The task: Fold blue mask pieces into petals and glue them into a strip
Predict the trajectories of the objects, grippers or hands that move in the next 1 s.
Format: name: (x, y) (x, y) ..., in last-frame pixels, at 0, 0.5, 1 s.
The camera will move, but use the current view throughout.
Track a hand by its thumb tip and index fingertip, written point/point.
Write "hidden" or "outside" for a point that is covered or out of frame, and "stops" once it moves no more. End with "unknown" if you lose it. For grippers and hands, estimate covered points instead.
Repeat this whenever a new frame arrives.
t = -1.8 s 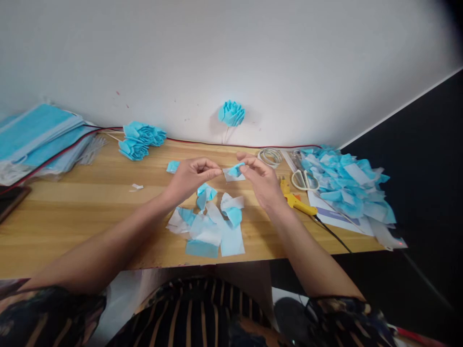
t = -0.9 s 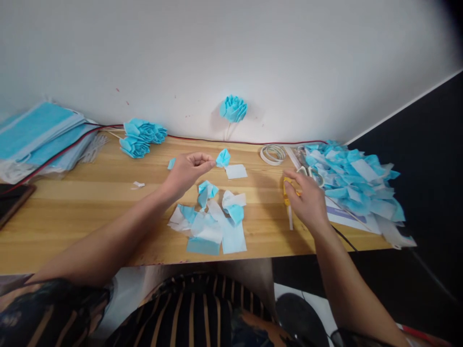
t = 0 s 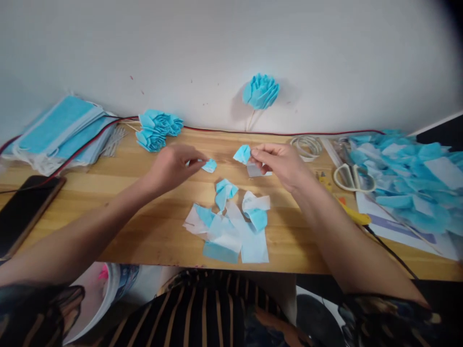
folded blue petal: (242, 154) (227, 159) (231, 172)
strip of blue petals: (209, 166) (201, 161) (206, 161)
left hand: (204, 158)/(205, 160) (204, 173)/(201, 177) (207, 166)/(206, 172)
right hand: (248, 150)/(252, 159) (231, 158)/(236, 164) (244, 162)/(240, 168)

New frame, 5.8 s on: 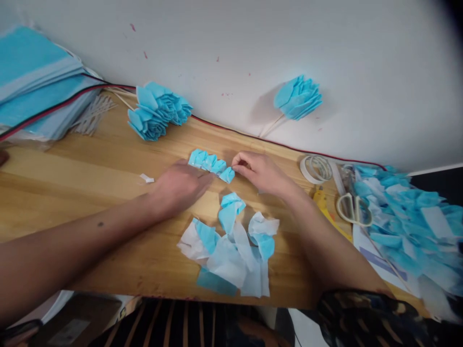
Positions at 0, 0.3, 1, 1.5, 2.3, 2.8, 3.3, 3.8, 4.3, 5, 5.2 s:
strip of blue petals: (210, 163) (209, 163) (210, 162) (210, 162) (212, 166) (221, 185) (221, 185) (221, 185) (221, 185) (224, 178) (221, 184)
left hand: (206, 183)/(207, 184) (206, 183)/(204, 186) (212, 181)/(213, 184) (211, 183)/(211, 183) (211, 183)/(213, 183) (201, 159)/(200, 160) (221, 161)/(219, 160) (207, 154)/(203, 158) (209, 164)/(207, 163) (231, 165)/(223, 162) (231, 169)/(225, 168)
right hand: (234, 166)/(234, 170) (231, 165)/(231, 169) (232, 166)/(230, 169) (239, 160)/(228, 154) (290, 144)/(281, 131) (314, 259)/(301, 246) (288, 277)/(275, 265) (287, 277)/(274, 268) (284, 274)/(270, 263) (268, 194)/(269, 157) (242, 180)/(241, 146)

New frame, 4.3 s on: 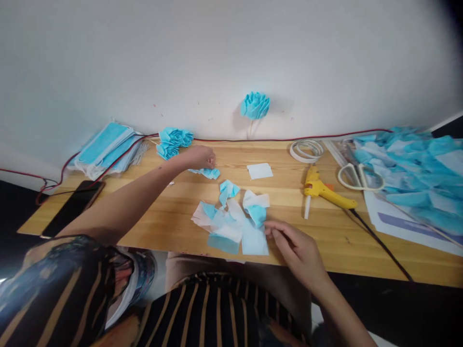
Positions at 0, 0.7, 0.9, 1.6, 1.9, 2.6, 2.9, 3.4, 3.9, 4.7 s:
strip of blue petals: (205, 173) (213, 168) (212, 172) (213, 166) (217, 163) (210, 163) stops
left hand: (210, 167)/(209, 167) (219, 160)/(215, 161) (219, 163)/(217, 164) (218, 149)/(224, 146) (215, 149)/(221, 143) (209, 157)/(215, 145) (203, 149)/(211, 131) (217, 173)/(214, 177) (220, 166)/(216, 176) (222, 240)/(232, 199)
right hand: (273, 231)/(263, 226) (242, 171)/(238, 147) (225, 167)/(225, 147) (225, 167)/(214, 152) (229, 163)/(222, 148) (272, 154)/(269, 139) (293, 159)/(289, 147) (275, 169)/(266, 159) (276, 160)/(275, 158) (274, 174)/(267, 167)

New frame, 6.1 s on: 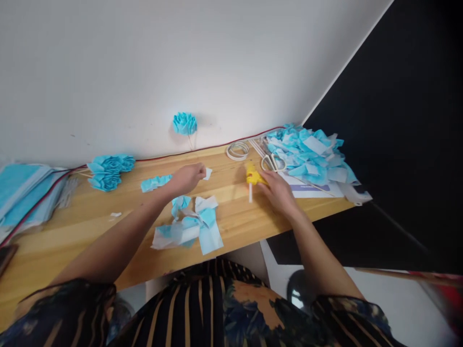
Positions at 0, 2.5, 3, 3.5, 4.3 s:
yellow glue gun: (254, 176) (255, 190) stops
right hand: (260, 182)/(255, 175) (296, 182)/(288, 175) (286, 185)/(284, 185) (224, 181)/(230, 188) (197, 198)/(183, 196)

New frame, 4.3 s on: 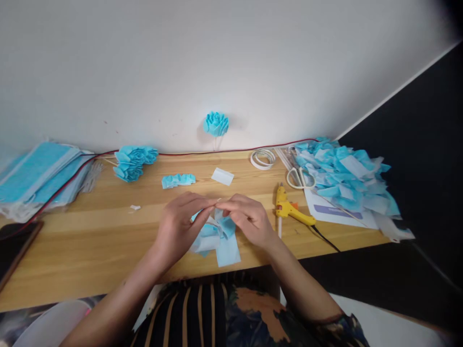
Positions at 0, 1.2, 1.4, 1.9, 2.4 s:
left hand: (212, 207)/(219, 206) (209, 204)/(212, 205) (208, 204)/(213, 206) (195, 197)/(196, 203) (206, 201)/(207, 211)
right hand: (230, 214)/(213, 208) (219, 221)/(205, 206) (219, 221)/(205, 206) (222, 232)/(208, 204) (214, 199)/(210, 202)

